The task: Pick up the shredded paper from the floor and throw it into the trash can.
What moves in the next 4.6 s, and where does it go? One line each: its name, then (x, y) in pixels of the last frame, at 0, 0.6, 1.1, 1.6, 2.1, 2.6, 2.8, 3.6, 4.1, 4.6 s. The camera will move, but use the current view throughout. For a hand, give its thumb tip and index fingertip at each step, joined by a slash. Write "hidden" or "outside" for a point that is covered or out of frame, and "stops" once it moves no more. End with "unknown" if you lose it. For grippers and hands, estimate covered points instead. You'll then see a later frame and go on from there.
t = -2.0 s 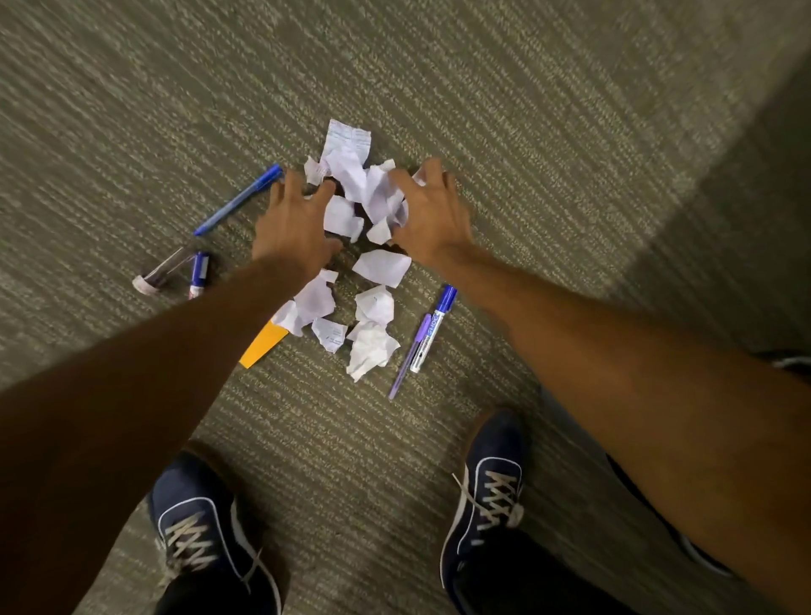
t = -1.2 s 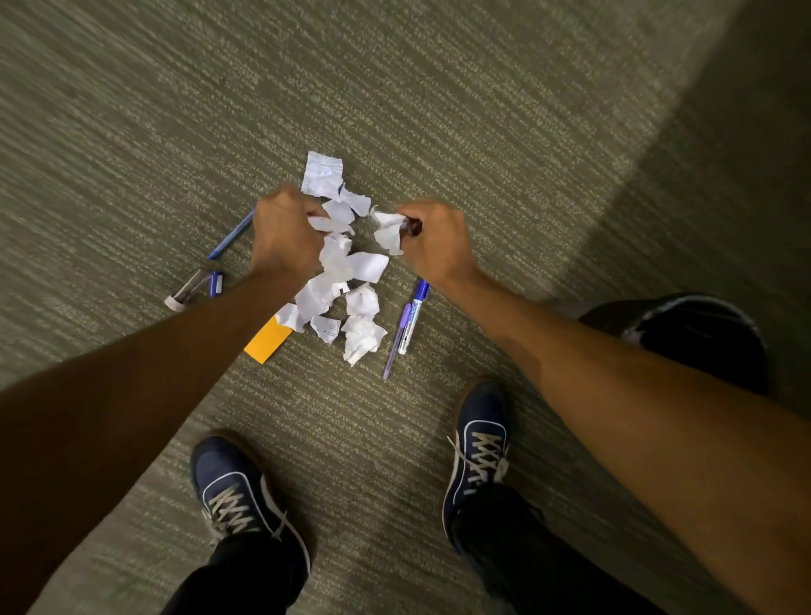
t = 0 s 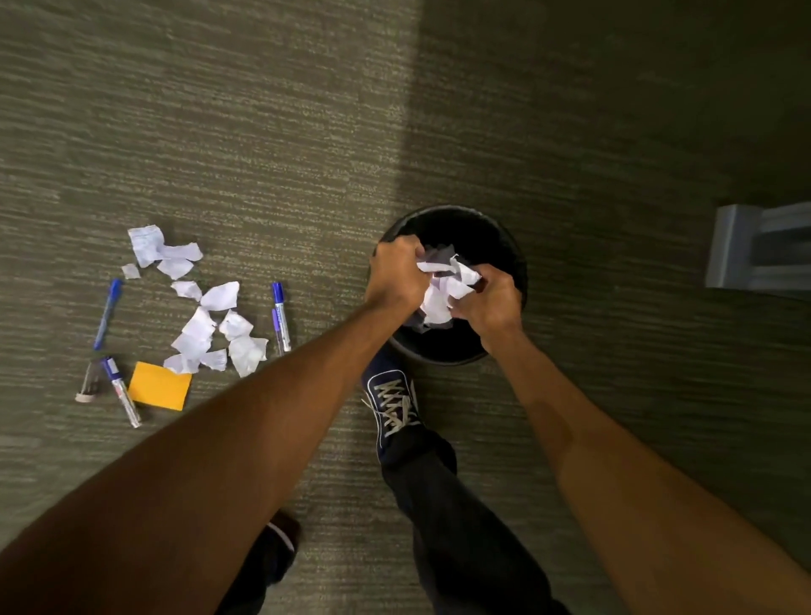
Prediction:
white paper scraps: (449, 290) (421, 289) (421, 289) hidden hidden hidden hidden hidden hidden hidden
white paper scraps: (194, 337) (194, 337) (194, 337) (194, 337) (199, 331) (177, 337) (173, 323) (426, 268) (434, 266) hidden
crumpled white paper scraps: (243, 344) (243, 344) (243, 344) (243, 344) (233, 343) (232, 345) (233, 334) (459, 300) (448, 292) hidden
left hand: (426, 272)/(422, 256) (380, 280)/(383, 261) (197, 402)/(160, 354) (216, 372)/(196, 317) (194, 351)/(196, 339) (176, 345)/(171, 342) (178, 334)/(172, 329) (409, 284)/(415, 295) (423, 298)/(440, 253) (345, 318)/(323, 262)
right hand: (443, 291)/(456, 279) (449, 288)/(446, 258) (223, 402)/(218, 332) (231, 386)/(202, 320) (236, 355)/(221, 342) (234, 348)/(229, 344) (223, 342)/(224, 335) (454, 303)/(457, 296) (448, 307)/(461, 259) (434, 304)/(427, 265)

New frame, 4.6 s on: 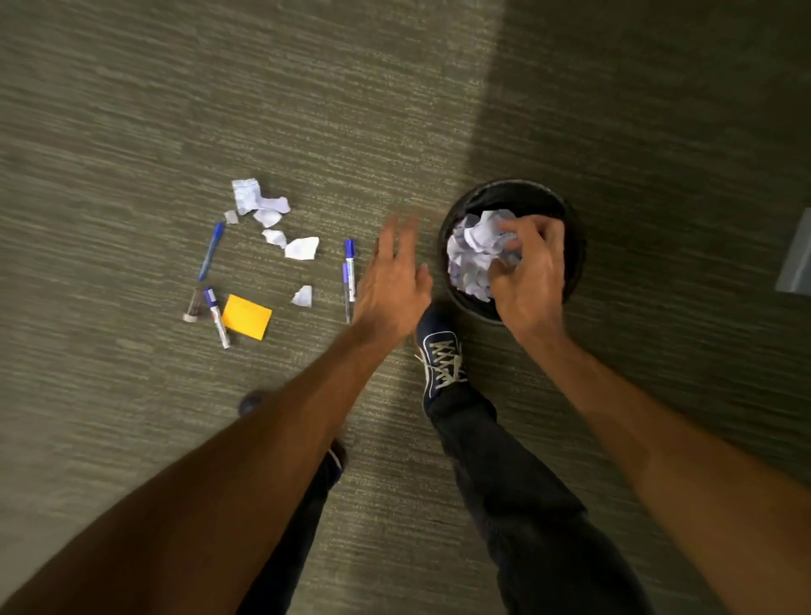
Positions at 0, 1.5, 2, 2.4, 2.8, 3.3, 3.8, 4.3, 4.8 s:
white paper scrap: (303, 297) (313, 266) (293, 265) (289, 242) (408, 227) (497, 255) hidden hidden hidden
white paper scraps: (295, 246) (278, 233) (283, 229) (341, 215) (476, 217) (517, 255) hidden hidden hidden
left hand: (423, 268)/(410, 219) (298, 287)/(307, 265) (281, 287)/(287, 273) (293, 261)/(287, 249) (409, 240)/(399, 207) (505, 233)/(489, 224) (417, 225)/(409, 208) (271, 264)/(240, 236) (239, 235)/(220, 213)
right hand: (501, 264)/(500, 230) (284, 239)/(267, 227) (289, 237)/(285, 234) (325, 230)/(332, 224) (454, 227)/(457, 217) (509, 271)/(519, 238) (510, 251)/(497, 230) (338, 252)/(324, 231) (261, 235)/(256, 184)

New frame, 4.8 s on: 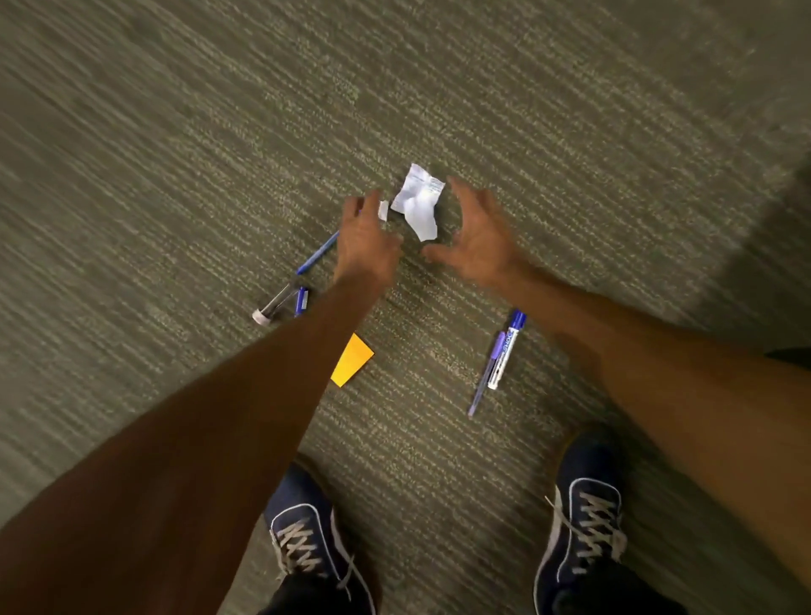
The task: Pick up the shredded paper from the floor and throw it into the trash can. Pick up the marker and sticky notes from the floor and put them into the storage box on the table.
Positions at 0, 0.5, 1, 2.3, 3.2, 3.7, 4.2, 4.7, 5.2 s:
creased white paper piece: (418, 200) (415, 200) (462, 221) outside hidden hidden hidden hidden hidden
tiny white paper scrap: (383, 211) (394, 212) (426, 225) outside hidden hidden hidden hidden hidden
white marker with blue cap: (507, 350) (507, 350) (507, 350) (507, 350) (507, 350) (507, 350) (506, 345) (360, 333) (245, 369)
white marker with blue band: (302, 302) (302, 302) (302, 302) (302, 302) (302, 302) (302, 302) (302, 302) (302, 302) (299, 331)
left hand: (391, 240)/(379, 199) (386, 212)/(387, 198) (428, 226)/(425, 218) outside (528, 414)/(541, 400) (388, 382)/(392, 365) (419, 357)/(412, 349) (358, 350)/(363, 346) (230, 348)/(249, 340)
right hand: (425, 253)/(451, 182) (426, 209)/(426, 194) (471, 226)/(475, 219) outside (748, 448)/(727, 426) (523, 349)/(533, 357) (509, 305)/(522, 316) (346, 335)/(363, 338) (278, 335)/(303, 333)

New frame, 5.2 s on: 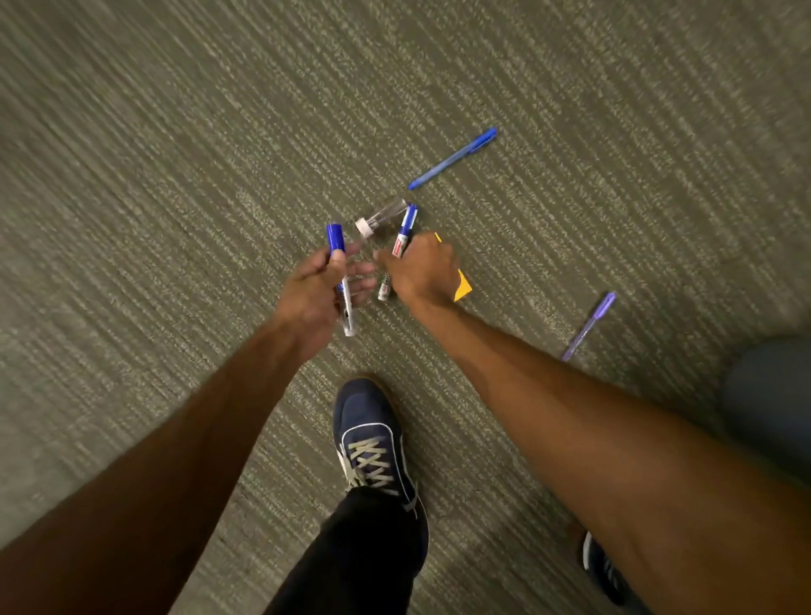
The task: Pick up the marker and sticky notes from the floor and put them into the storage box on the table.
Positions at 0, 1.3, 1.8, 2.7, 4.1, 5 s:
white marker with blue cap: (342, 279) (370, 296) (397, 287) hidden hidden hidden
white marker with blue band: (398, 251) (380, 289) (412, 277) hidden hidden hidden
orange sticky note pad: (457, 279) (427, 274) (498, 264) hidden hidden hidden
left hand: (338, 252)/(358, 247) (373, 274)/(385, 273) (406, 263)/(411, 258) unknown
right hand: (382, 249)/(403, 254) (432, 297)/(468, 262) (517, 274)/(522, 266) unknown

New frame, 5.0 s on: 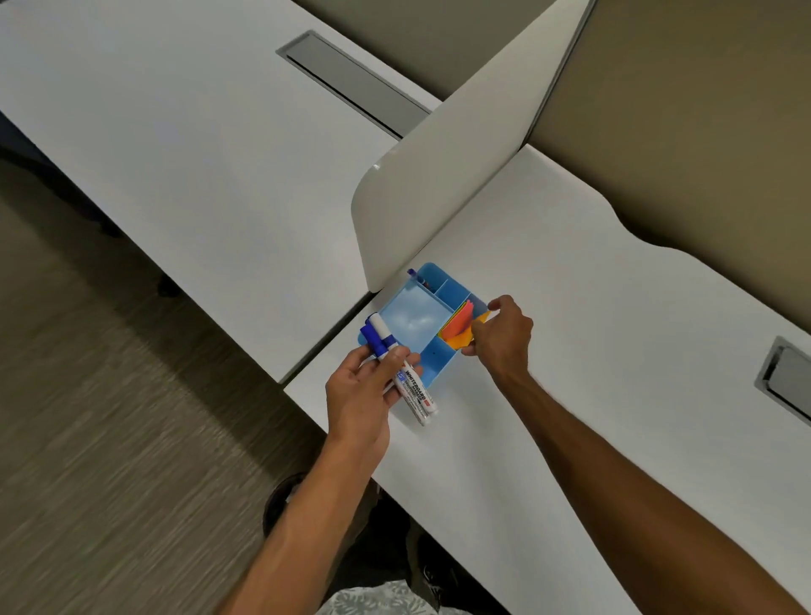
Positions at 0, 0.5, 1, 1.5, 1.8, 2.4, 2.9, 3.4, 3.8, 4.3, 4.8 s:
white marker with blue cap: (395, 374) (390, 371) (395, 373) (413, 373) (424, 381) (389, 320) (386, 346) (373, 343) stops
white marker with blue band: (404, 364) (399, 361) (408, 367) (424, 368) (433, 387) (400, 321) (394, 346) (385, 343) stops
left hand: (398, 351)/(389, 340) (394, 346)/(386, 335) (404, 352)/(395, 344) (432, 358)/(418, 336) (447, 375)/(419, 336) (371, 367)/(335, 328) (368, 389)/(326, 349) (368, 397)/(322, 352) (359, 429)/(304, 384) outside/(246, 585) outside
right hand: (468, 322)/(486, 307) (456, 320)/(477, 306) (455, 316)/(472, 309) (434, 320)/(436, 304) (426, 353)/(421, 339) (395, 302)/(390, 292) (384, 344)/(378, 334) (376, 345)/(367, 320) (373, 406)/(370, 365) (353, 591)/(342, 507) outside

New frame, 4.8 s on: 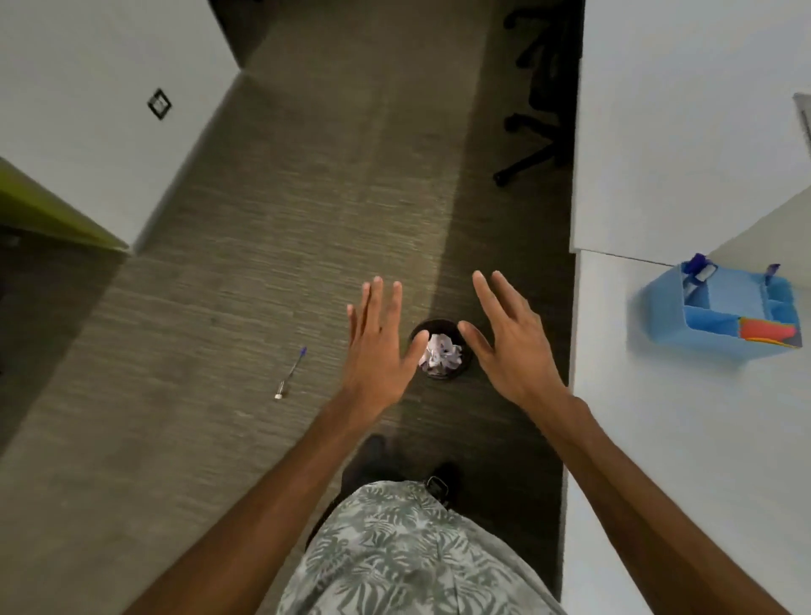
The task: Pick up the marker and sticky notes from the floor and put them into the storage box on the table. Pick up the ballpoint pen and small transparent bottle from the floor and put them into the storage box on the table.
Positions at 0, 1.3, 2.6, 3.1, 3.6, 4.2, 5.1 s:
purple ballpoint pen: hidden (300, 355) (354, 377) (303, 356) (296, 358) (301, 363) (237, 350)
blue ballpoint pen: (297, 363) (297, 363) (297, 363) (297, 363) (298, 366) (301, 364) (241, 347)
small transparent bottle: (283, 388) (283, 388) (283, 388) (280, 388) (278, 387) (274, 379) (190, 333)
left hand: (425, 331)/(394, 281) (256, 365)/(235, 345) (313, 379)/(299, 367) (288, 385)/(270, 378) (284, 391)/(271, 388) (279, 377)/(274, 374) (184, 332)/(195, 328)
right hand: (464, 323)/(481, 273) (312, 352)/(317, 334) (349, 371)/(353, 371) (290, 359)/(299, 364) (293, 359)/(296, 365) (289, 364)/(290, 364) (232, 340)/(219, 337)

